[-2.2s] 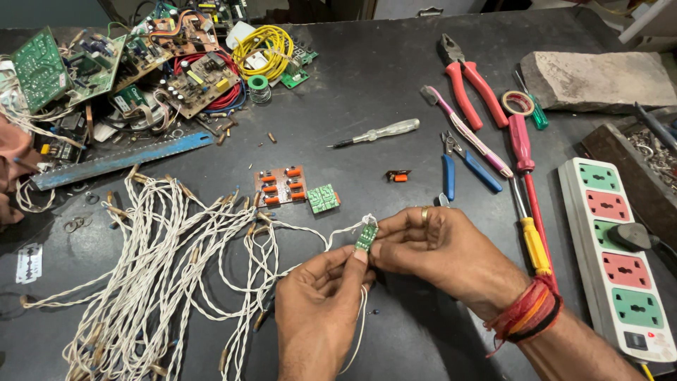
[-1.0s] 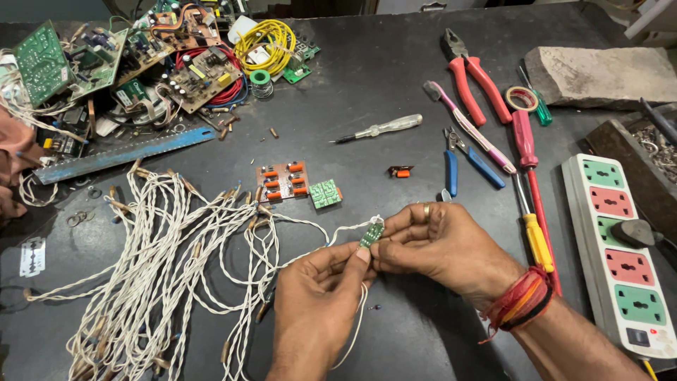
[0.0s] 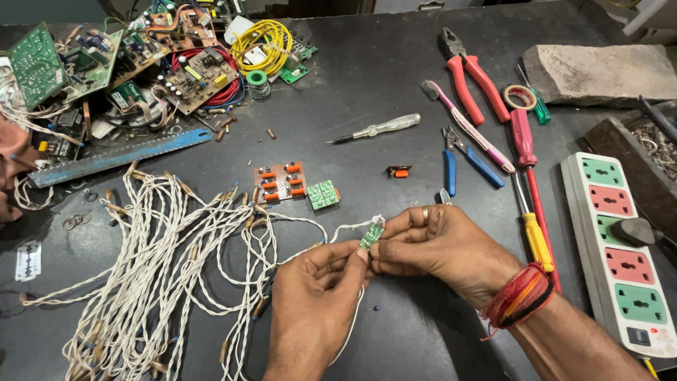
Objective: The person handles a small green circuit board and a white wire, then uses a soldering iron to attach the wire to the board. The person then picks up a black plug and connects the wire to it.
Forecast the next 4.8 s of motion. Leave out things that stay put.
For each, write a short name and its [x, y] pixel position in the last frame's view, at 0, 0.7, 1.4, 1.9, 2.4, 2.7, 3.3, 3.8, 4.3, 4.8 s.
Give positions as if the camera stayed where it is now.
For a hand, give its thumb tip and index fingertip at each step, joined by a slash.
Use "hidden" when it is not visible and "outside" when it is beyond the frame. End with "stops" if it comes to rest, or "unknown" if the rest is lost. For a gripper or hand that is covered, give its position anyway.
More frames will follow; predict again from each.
red-handled soldering iron: [662, 123] [662, 123] hidden hidden [538, 296] [488, 304] [469, 299] [467, 299] stops
right hand: [381, 249]/[382, 242] [389, 231]/[382, 229] unknown

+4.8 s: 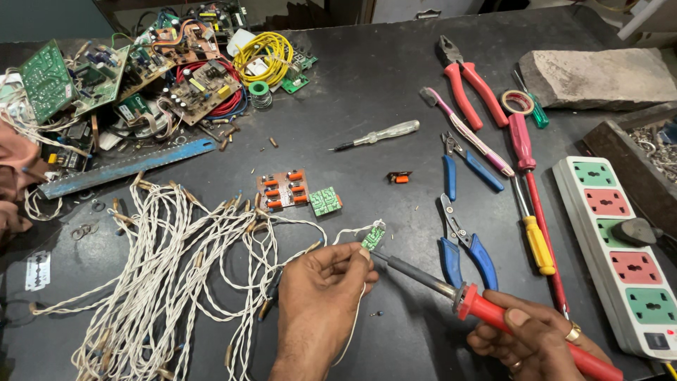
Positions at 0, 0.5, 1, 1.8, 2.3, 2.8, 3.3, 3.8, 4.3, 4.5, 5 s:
red-handled soldering iron: [469, 303] [469, 304] [470, 304] [470, 303] [469, 303] [465, 304] [464, 306] [463, 308] [482, 308] [508, 292] [545, 205]
right hand: [516, 314]/[502, 305] [513, 313]/[499, 307] [514, 314]/[499, 307] [514, 313]/[502, 307] [514, 313]/[501, 307] [511, 316]/[498, 309] [511, 315]/[494, 309] [507, 317]/[492, 311] [530, 311]/[507, 300] [561, 312]/[536, 298] [610, 233]/[558, 211]

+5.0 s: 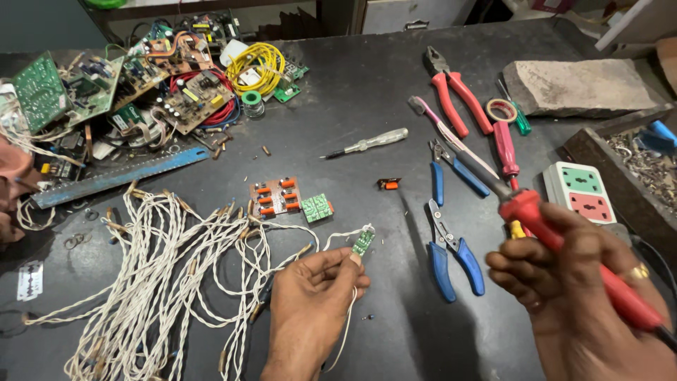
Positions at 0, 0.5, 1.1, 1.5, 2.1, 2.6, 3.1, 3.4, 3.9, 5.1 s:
small green circuit board: [363, 243] [395, 256] [408, 244] [405, 247] [404, 251] stops
white twisted wire: [335, 235] [371, 239] [385, 226] stops
red-handled soldering iron: [521, 206] [428, 179] [440, 180] stops
left hand: [355, 262]/[357, 257] [387, 271]/[390, 266] [393, 275]/[393, 261] [392, 262]/[394, 258] [393, 262]/[395, 257] [394, 265]/[396, 261] [393, 266]/[396, 260] [393, 265]/[397, 263] stops
right hand: [580, 232]/[535, 212] [411, 243]/[425, 201] [425, 237]/[445, 197] [421, 237]/[441, 198] stops

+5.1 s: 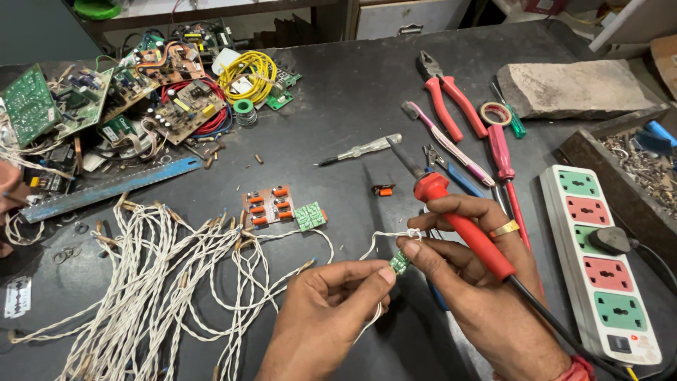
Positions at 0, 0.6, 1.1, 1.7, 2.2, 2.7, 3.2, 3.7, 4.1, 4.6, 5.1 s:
small green circuit board: [399, 262] [397, 255] [395, 260] [403, 270] [415, 274] [393, 256] [408, 262] [411, 261] [409, 261] [409, 263] [396, 262]
white twisted wire: [377, 234] [372, 230] [371, 232] [371, 241] [382, 250] [362, 236] [379, 238] [385, 238] [385, 237] [385, 237] [374, 237]
red-handled soldering iron: [432, 189] [501, 160] [624, 138] [597, 145] [586, 144] [556, 165] [475, 172] [458, 181] [457, 180] [457, 182] [564, 205]
left hand: [389, 277]/[391, 275] [384, 269]/[382, 269] [386, 272]/[381, 278] [393, 292]/[386, 285] [407, 293]/[396, 280] [388, 273]/[382, 271] [402, 274]/[399, 275] [402, 273]/[400, 271] [400, 272]/[397, 267] [401, 272]/[397, 270] [386, 274]/[383, 271]
right hand: [413, 248]/[431, 208] [548, 185]/[517, 172] outside/[646, 139] [624, 187]/[592, 172] [634, 180]/[597, 162] [660, 191]/[597, 174] [449, 239]/[473, 192] [435, 253]/[460, 200] [435, 253]/[462, 199] [433, 254]/[460, 200] [642, 232]/[568, 203]

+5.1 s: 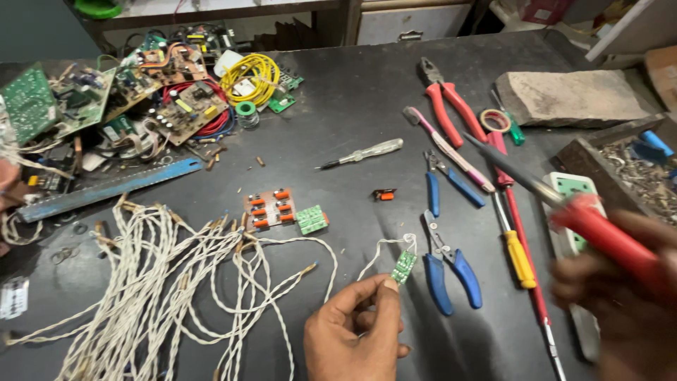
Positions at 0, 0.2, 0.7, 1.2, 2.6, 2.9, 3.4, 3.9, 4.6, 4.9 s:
red-handled soldering iron: [577, 213] [623, 308] [539, 335] [522, 334] [509, 330] stops
right hand: [658, 242]/[580, 211] [643, 297]/[564, 283] [599, 346]/[557, 335] [600, 350]/[578, 339] [583, 346]/[566, 340] stops

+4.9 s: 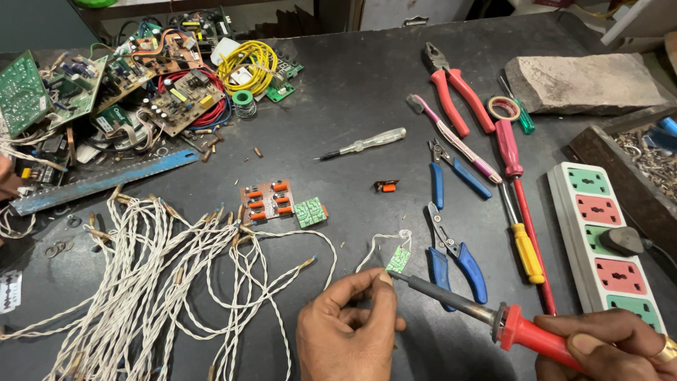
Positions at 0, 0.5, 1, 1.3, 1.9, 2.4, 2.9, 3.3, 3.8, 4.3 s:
small green circuit board: [398, 260] [398, 261] [397, 262] [397, 261] [402, 263] [381, 254] [395, 243] [376, 223] [339, 203] [359, 212]
white twisted wire: [376, 236] [375, 236] [375, 237] [375, 237] [381, 237] [359, 233] [375, 229] [362, 283] [386, 260] [419, 237]
red-handled soldering iron: [511, 327] [510, 328] [510, 327] [509, 326] [565, 313] outside outside outside stops
black plug: hidden hidden hidden hidden hidden hidden hidden [374, 340] [378, 307] [389, 302]
left hand: [389, 279]/[383, 275] [387, 281]/[382, 277] [389, 282]/[383, 276] [387, 282]/[383, 276] [393, 277]/[387, 277] [375, 268]/[368, 264] [390, 262]/[384, 259] [363, 249]/[374, 250] [350, 243]/[366, 234] [383, 318]/[383, 278]
right hand: [584, 341]/[568, 336] [583, 341]/[568, 333] [579, 341]/[566, 334] [580, 341]/[567, 334] [642, 304]/[582, 291] outside outside [571, 267]/[561, 251] [385, 318]/[383, 307] [415, 288]/[402, 294]

